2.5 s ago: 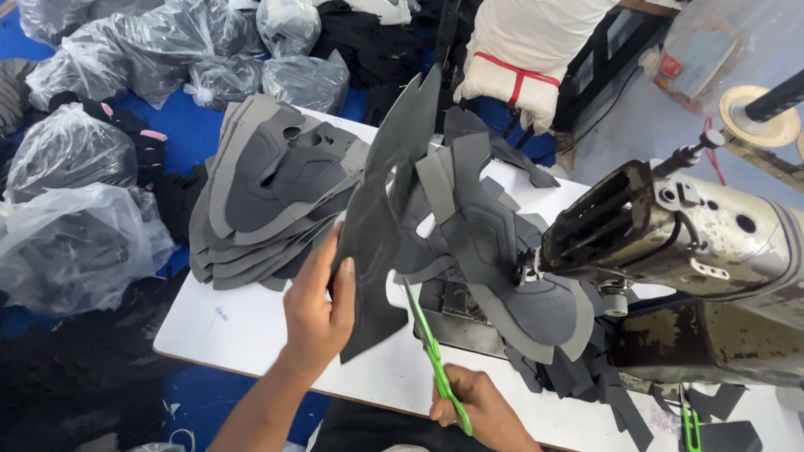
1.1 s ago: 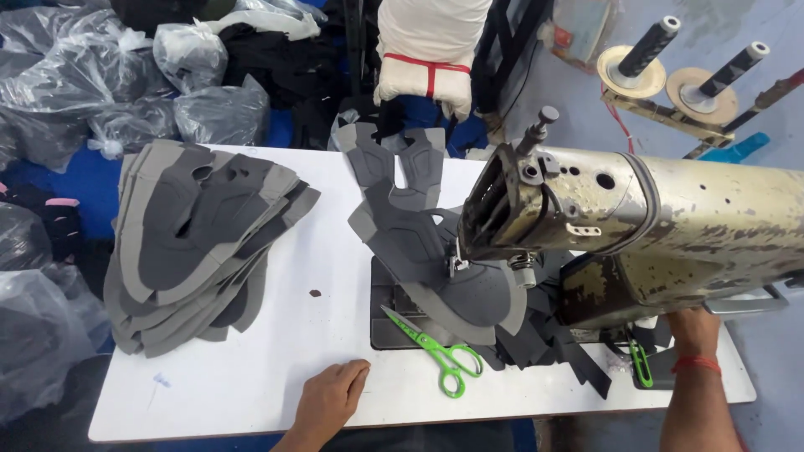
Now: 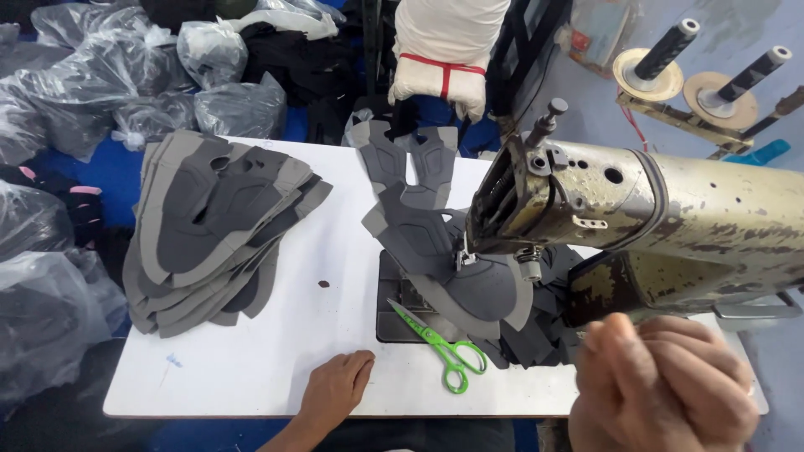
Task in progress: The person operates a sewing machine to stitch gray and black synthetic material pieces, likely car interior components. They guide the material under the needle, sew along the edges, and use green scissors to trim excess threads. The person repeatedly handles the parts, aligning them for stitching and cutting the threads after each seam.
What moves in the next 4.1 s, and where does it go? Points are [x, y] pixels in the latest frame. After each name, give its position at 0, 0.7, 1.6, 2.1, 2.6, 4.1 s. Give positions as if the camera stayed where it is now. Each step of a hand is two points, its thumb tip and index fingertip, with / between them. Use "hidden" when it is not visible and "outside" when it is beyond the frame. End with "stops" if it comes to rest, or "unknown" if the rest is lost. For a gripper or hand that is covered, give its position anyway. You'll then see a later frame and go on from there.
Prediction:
gray and black shoe upper: [446, 266] [446, 266] [446, 266] [442, 264] [426, 256] [416, 258]
left hand: [369, 366]/[368, 360] [369, 368]/[368, 362] [373, 368]/[369, 362] [400, 251]/[417, 265] [430, 264]/[430, 256] [422, 276]/[424, 298]
right hand: [602, 321]/[616, 326] [690, 370]/[680, 370] [657, 357]/[645, 355] [455, 352]/[477, 308] [478, 297]/[484, 272] [435, 347]/[437, 337]

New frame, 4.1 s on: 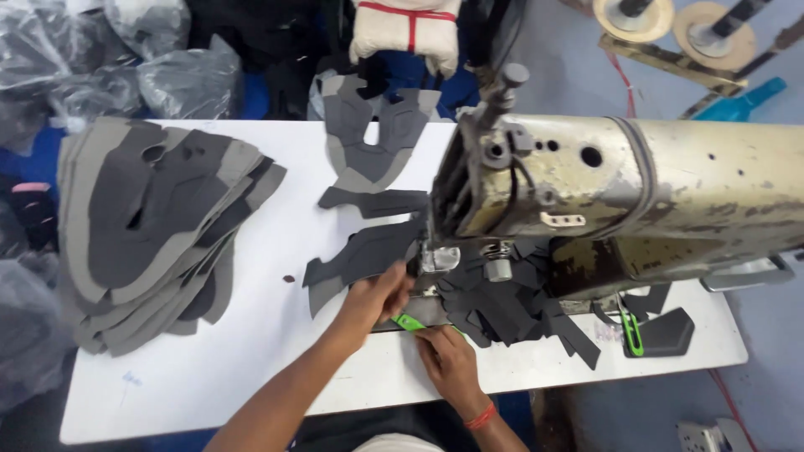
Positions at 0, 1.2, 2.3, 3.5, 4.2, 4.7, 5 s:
black side panel piece: hidden hidden hidden hidden [578, 297] [503, 360] [470, 388]
left hand: [400, 268]/[404, 290] [393, 373]/[384, 372] [389, 374]/[380, 374] [385, 373]/[379, 372] [234, 240]/[235, 238] [145, 217]/[84, 209] [147, 224]/[65, 212]
right hand: [419, 341]/[420, 331] [484, 193]/[482, 179] [490, 185]/[487, 168] [517, 236]/[517, 218] [623, 301]/[629, 277] unknown

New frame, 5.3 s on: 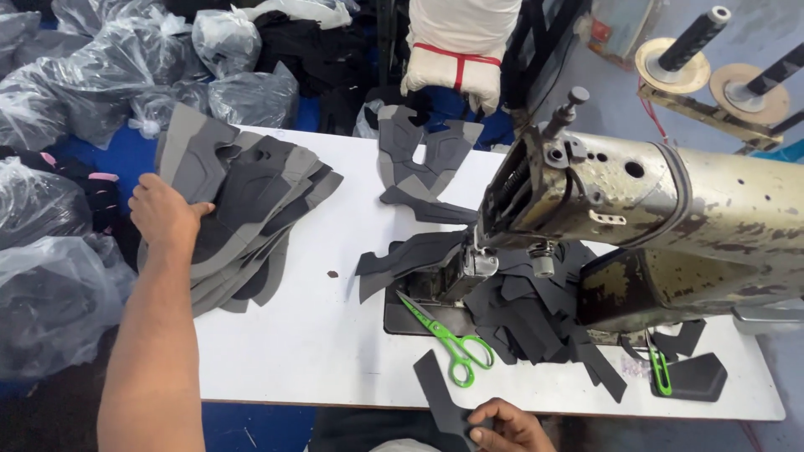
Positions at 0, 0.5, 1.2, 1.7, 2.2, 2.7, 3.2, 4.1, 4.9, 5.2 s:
gray and black shoe upper: [224, 195] [216, 204] [450, 351] [469, 342] [444, 335] [439, 331] [434, 329] [441, 333] [435, 330] [432, 330]
black side panel piece: [445, 404] [402, 406] hidden hidden [551, 335] [411, 337] [411, 337] [421, 329] [419, 321] [416, 321]
left hand: [209, 205]/[148, 187] [200, 197]/[184, 186] [392, 386]/[394, 359] [419, 367]/[424, 370] [397, 349]/[400, 327] [382, 344]/[400, 335] [383, 342]/[398, 327] [407, 344]/[409, 338] [412, 341]/[402, 331] [412, 345]/[410, 334]
right hand: [477, 431]/[473, 420] [423, 425]/[415, 419] [479, 411]/[471, 401] [522, 380]/[514, 377] [544, 390]/[558, 369] [422, 389]/[422, 367] [421, 382]/[419, 363] [463, 359]/[460, 333] [436, 367]/[443, 344] [436, 366]/[444, 321]

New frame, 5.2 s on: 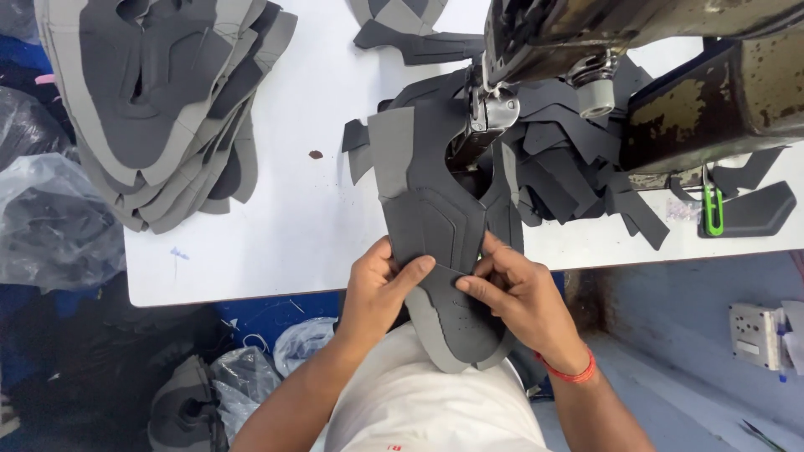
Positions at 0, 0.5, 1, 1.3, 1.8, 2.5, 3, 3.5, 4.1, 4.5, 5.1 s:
gray and black shoe upper: [455, 239] [465, 245] [490, 227] [489, 227] [488, 228] [478, 222] [477, 229] [481, 251] [506, 260] stops
black side panel piece: [433, 232] [413, 244] [423, 231] [424, 231] [425, 230] [427, 230] [439, 242] [473, 267] [500, 270] stops
left hand: [431, 264]/[427, 249] [439, 289]/[439, 279] [450, 277]/[447, 267] [451, 276]/[448, 268] [453, 275]/[452, 267] [457, 276]/[455, 266] [461, 290]/[461, 275] [480, 318]/[477, 300] [469, 267]/[463, 236] [468, 260]/[462, 242] [474, 255]/[454, 207]
right hand: [463, 283]/[469, 228] [550, 272]/[547, 246] [538, 278]/[533, 250] [537, 277]/[532, 250] [541, 268]/[542, 239] [559, 249]/[599, 210] [503, 276]/[502, 240] [505, 312]/[513, 284] [524, 318]/[528, 289] stops

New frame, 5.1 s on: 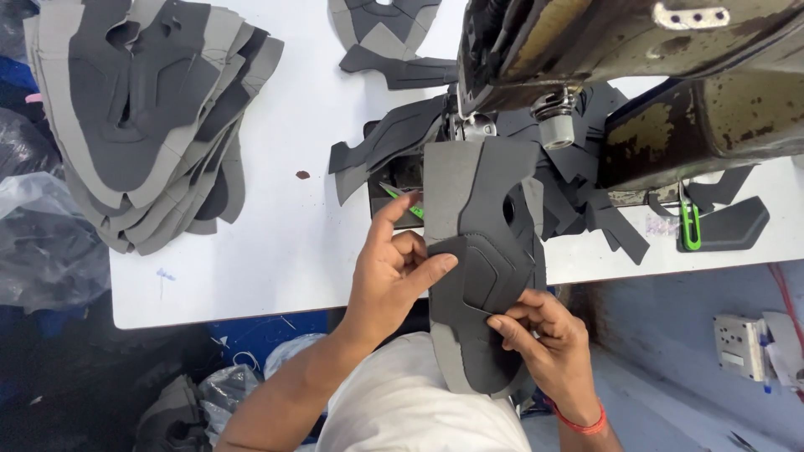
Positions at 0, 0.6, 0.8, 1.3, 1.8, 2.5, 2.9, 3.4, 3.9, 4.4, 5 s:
gray and black shoe upper: [484, 266] [482, 265] [478, 263] [480, 248] [479, 222] [477, 195] [476, 192] [481, 191] [484, 171] [476, 161] [446, 160]
black side panel piece: [479, 276] [475, 272] [469, 269] [473, 254] [472, 217] [471, 174] [475, 171] [477, 167] [477, 148] [469, 141] [460, 147]
left hand: [448, 260]/[429, 213] [450, 250]/[437, 248] [445, 245]/[440, 231] [448, 228]/[446, 207] [450, 188]/[444, 171] [451, 142]/[447, 127] [452, 164]/[437, 133] [455, 172]/[430, 126] [461, 159]/[444, 132] [451, 149]/[431, 112] [451, 114]/[474, 95]
right hand: [500, 321]/[505, 292] [497, 320]/[505, 298] [494, 319]/[503, 294] [498, 307]/[506, 283] [497, 270]/[506, 240] [493, 227]/[527, 167] [490, 222]/[529, 163] [501, 212]/[533, 151] [504, 176]/[510, 184] [497, 167]/[504, 167] [475, 169]/[479, 160]

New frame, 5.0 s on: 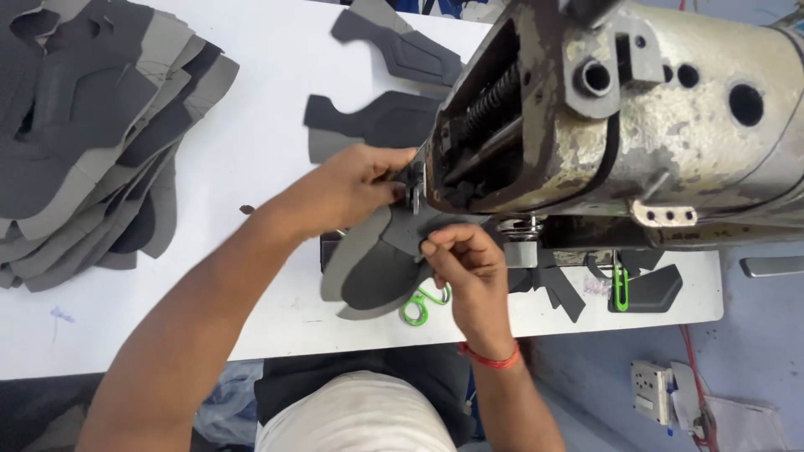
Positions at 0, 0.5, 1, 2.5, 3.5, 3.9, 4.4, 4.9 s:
green scissors: [415, 291] [415, 291] [415, 291] [415, 291] [415, 291] [415, 291] [393, 281] [395, 300]
gray and black shoe upper: [402, 236] [395, 234] [395, 236] [416, 228] [416, 210] [418, 208] [430, 207] [432, 202]
black side panel piece: [418, 223] [423, 219] [422, 222] [399, 151] [367, 169] [370, 162] [382, 167] [392, 154]
left hand: [412, 191]/[437, 171] [415, 244]/[424, 177] [406, 243]/[425, 174] [401, 200]/[405, 162] [404, 212]/[379, 175] [401, 211]/[373, 159] [345, 176]/[291, 129] [323, 135]/[321, 133]
right hand: [431, 247]/[436, 239] [433, 242]/[443, 221] [452, 228]/[446, 210] [477, 281]/[474, 281] [469, 231]/[475, 225] [473, 240]/[490, 241] [416, 316]/[426, 290] [412, 333]/[426, 333]

